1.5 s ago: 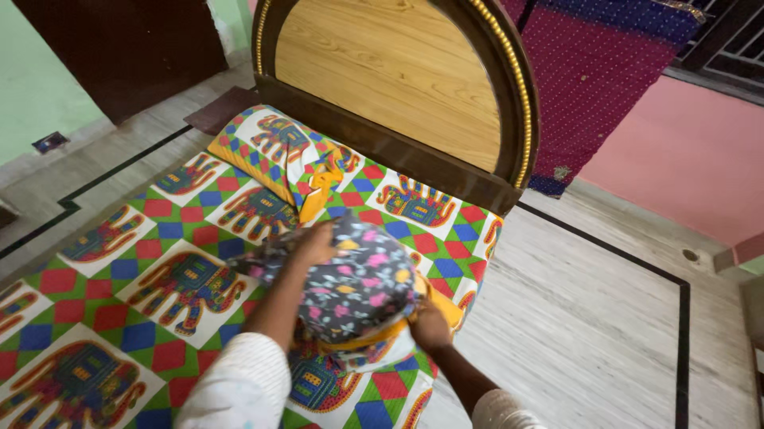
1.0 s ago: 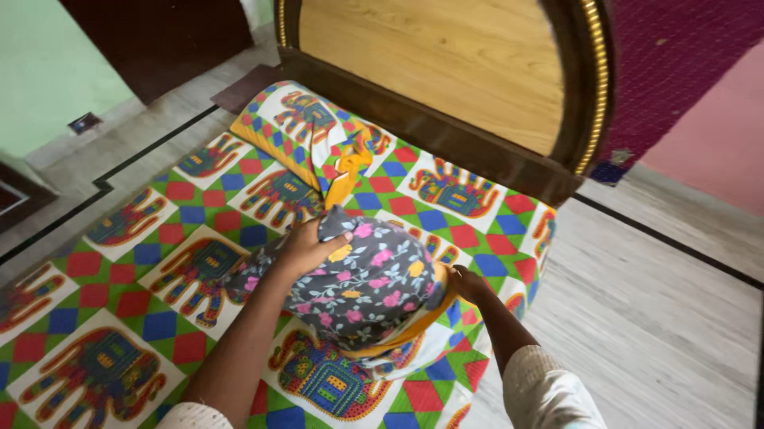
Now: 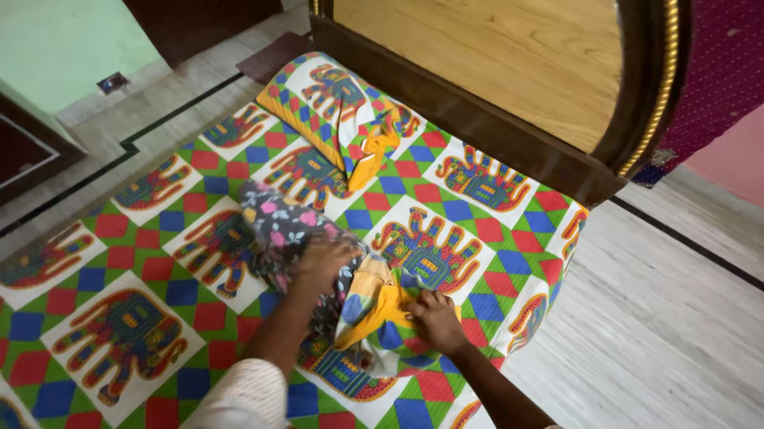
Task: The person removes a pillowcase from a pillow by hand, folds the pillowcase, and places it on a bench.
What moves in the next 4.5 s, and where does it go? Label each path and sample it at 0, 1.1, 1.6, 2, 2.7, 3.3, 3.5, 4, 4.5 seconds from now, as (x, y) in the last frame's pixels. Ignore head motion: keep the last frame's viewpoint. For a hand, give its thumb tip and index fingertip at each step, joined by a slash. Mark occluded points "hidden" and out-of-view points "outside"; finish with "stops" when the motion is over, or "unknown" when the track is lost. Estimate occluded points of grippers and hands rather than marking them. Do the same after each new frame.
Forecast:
dark floral pillow: (308, 256) (306, 325) (295, 361) (284, 378) (335, 415) (330, 413) (320, 401) (330, 376) (335, 377)
yellow-bordered elephant print pillowcase: (388, 316) (445, 325) (429, 362) (428, 388) (439, 342) (429, 305) (426, 309) (385, 282) (393, 286)
left hand: (329, 281)/(350, 246) (314, 325)/(323, 315) (353, 407)/(366, 333) (345, 419)/(358, 379) (309, 406)/(326, 381) (301, 376)/(301, 362) (297, 368)/(294, 356) (288, 334)/(277, 304) (314, 345)/(294, 307)
right hand: (412, 323)/(405, 307) (515, 301)/(517, 297) (474, 308)/(470, 310) (464, 340)/(471, 343) (469, 368)/(458, 368) (464, 287)/(455, 274) (483, 276)/(477, 261) (466, 279)/(465, 261) (494, 256)/(492, 237)

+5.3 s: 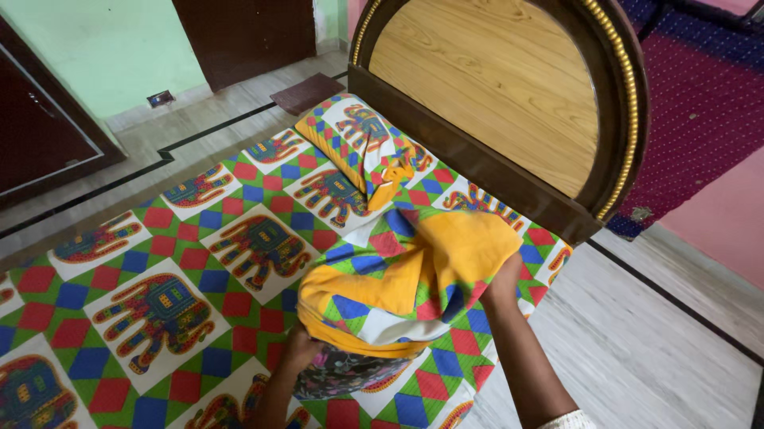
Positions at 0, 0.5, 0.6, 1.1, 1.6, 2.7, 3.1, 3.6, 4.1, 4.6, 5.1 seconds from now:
dark floral pillow: (349, 373) (356, 373) (356, 371) (334, 397) (325, 399) (413, 352) (421, 378) (474, 363) (448, 343) outside outside
yellow-bordered elephant print pillowcase: (406, 276) (401, 262) (398, 256) (368, 320) (371, 320) (370, 257) (495, 278) (609, 351) (613, 333) (606, 329) (650, 328)
left hand: (329, 336)/(327, 319) (339, 335)/(331, 317) (339, 334)/(333, 318) (342, 328)/(336, 319) (344, 328)/(334, 317) (386, 351)/(374, 329) (457, 402)/(454, 377) (447, 320)/(452, 306) (443, 343)/(436, 348) (571, 252)/(576, 254) (752, 287)/(738, 297)
right hand: (482, 242)/(483, 227) (449, 201)/(450, 187) (437, 199)/(438, 182) (317, 305)/(314, 280) (443, 285)/(438, 277) (423, 239)/(426, 215) (541, 262)/(554, 249) (661, 339)/(679, 326) (663, 320)/(681, 312) (639, 371)/(655, 370) (717, 376)/outside

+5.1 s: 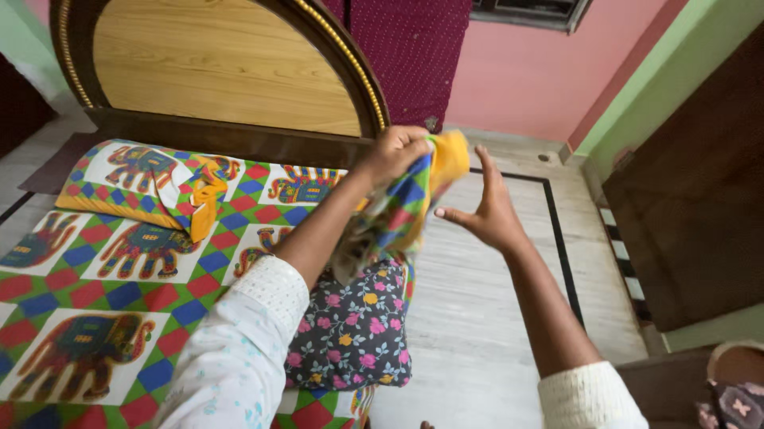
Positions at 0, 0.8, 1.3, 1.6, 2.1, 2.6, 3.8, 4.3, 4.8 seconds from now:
yellow-bordered elephant print pillowcase: (400, 205) (446, 215) (479, 240) (506, 245) (508, 224) (462, 243) (351, 145) (318, 316) (330, 312)
left hand: (429, 145)/(429, 155) (446, 64)/(442, 68) (513, 110)/(507, 96) (517, 165)/(497, 113) (440, 227)/(440, 210) (369, 175)/(365, 170) (192, 50)/(180, 35) (189, 414)/(202, 406) (235, 338)/(246, 338)
right hand: (440, 212)/(477, 153) (487, 221)/(491, 217) (521, 155)/(525, 121) (548, 102)/(539, 100) (661, 89)/(653, 88) (597, 211)/(584, 200) (467, 68)/(469, 64) (448, 384)/(432, 386) (436, 332)/(415, 330)

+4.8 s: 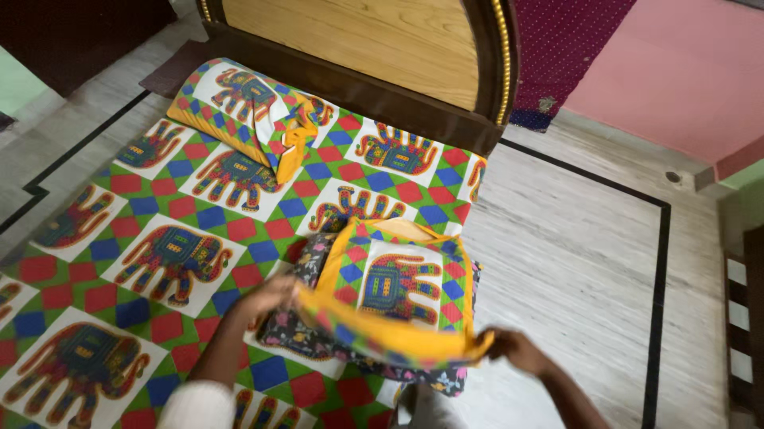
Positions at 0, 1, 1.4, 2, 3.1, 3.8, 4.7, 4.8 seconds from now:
yellow-bordered elephant print pillowcase: (394, 292) (394, 281) (397, 245) (402, 187) (414, 170) (472, 259) (411, 193) (406, 199)
left hand: (298, 289)/(307, 291) (336, 293)/(316, 282) (329, 230)/(328, 228) (301, 127)/(287, 119) (301, 102)/(303, 94) (444, 179)/(460, 181) (375, 125)/(379, 118) (374, 124)/(380, 118)
right hand: (502, 350)/(478, 340) (449, 312)/(459, 322) (470, 255)/(466, 257) (531, 173)/(542, 158) (560, 149)/(562, 140) (481, 176)/(490, 153) (492, 174)/(476, 152) (488, 181)/(479, 163)

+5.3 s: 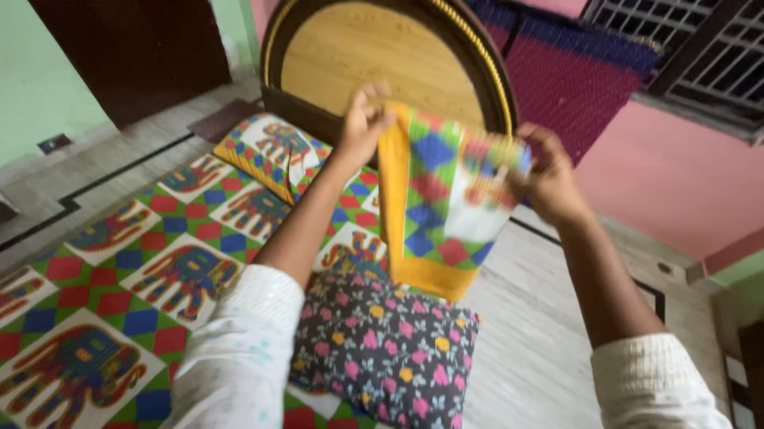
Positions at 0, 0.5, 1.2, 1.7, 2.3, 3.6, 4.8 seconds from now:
yellow-bordered elephant print pillowcase: (444, 200) (429, 276) (442, 196) (430, 226) (424, 224) (443, 316) outside
left hand: (386, 117)/(382, 95) (386, 230)/(399, 234) (394, 198)/(398, 189) (380, 181)/(390, 177) (386, 200)/(390, 192) (405, 295)/(414, 287) outside
right hand: (503, 167)/(519, 132) (478, 232)/(454, 241) (497, 217)/(489, 207) (497, 196)/(489, 192) (495, 197)/(465, 208) (481, 329)/(478, 302) outside

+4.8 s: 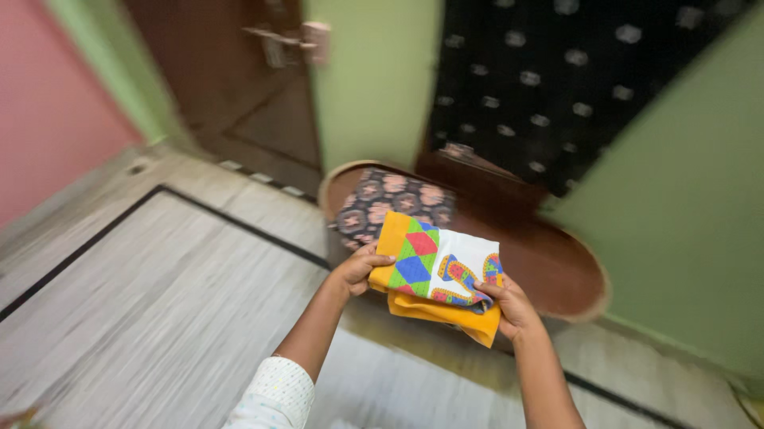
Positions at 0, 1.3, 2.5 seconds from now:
yellow-bordered elephant print pillowcase: (438, 274) (553, 308) (564, 293)
left hand: (395, 260)/(405, 245) (523, 290)/(531, 277) (547, 319)/(543, 292)
right hand: (477, 284)/(474, 269) (574, 328)/(591, 317) (575, 348)/(594, 339)

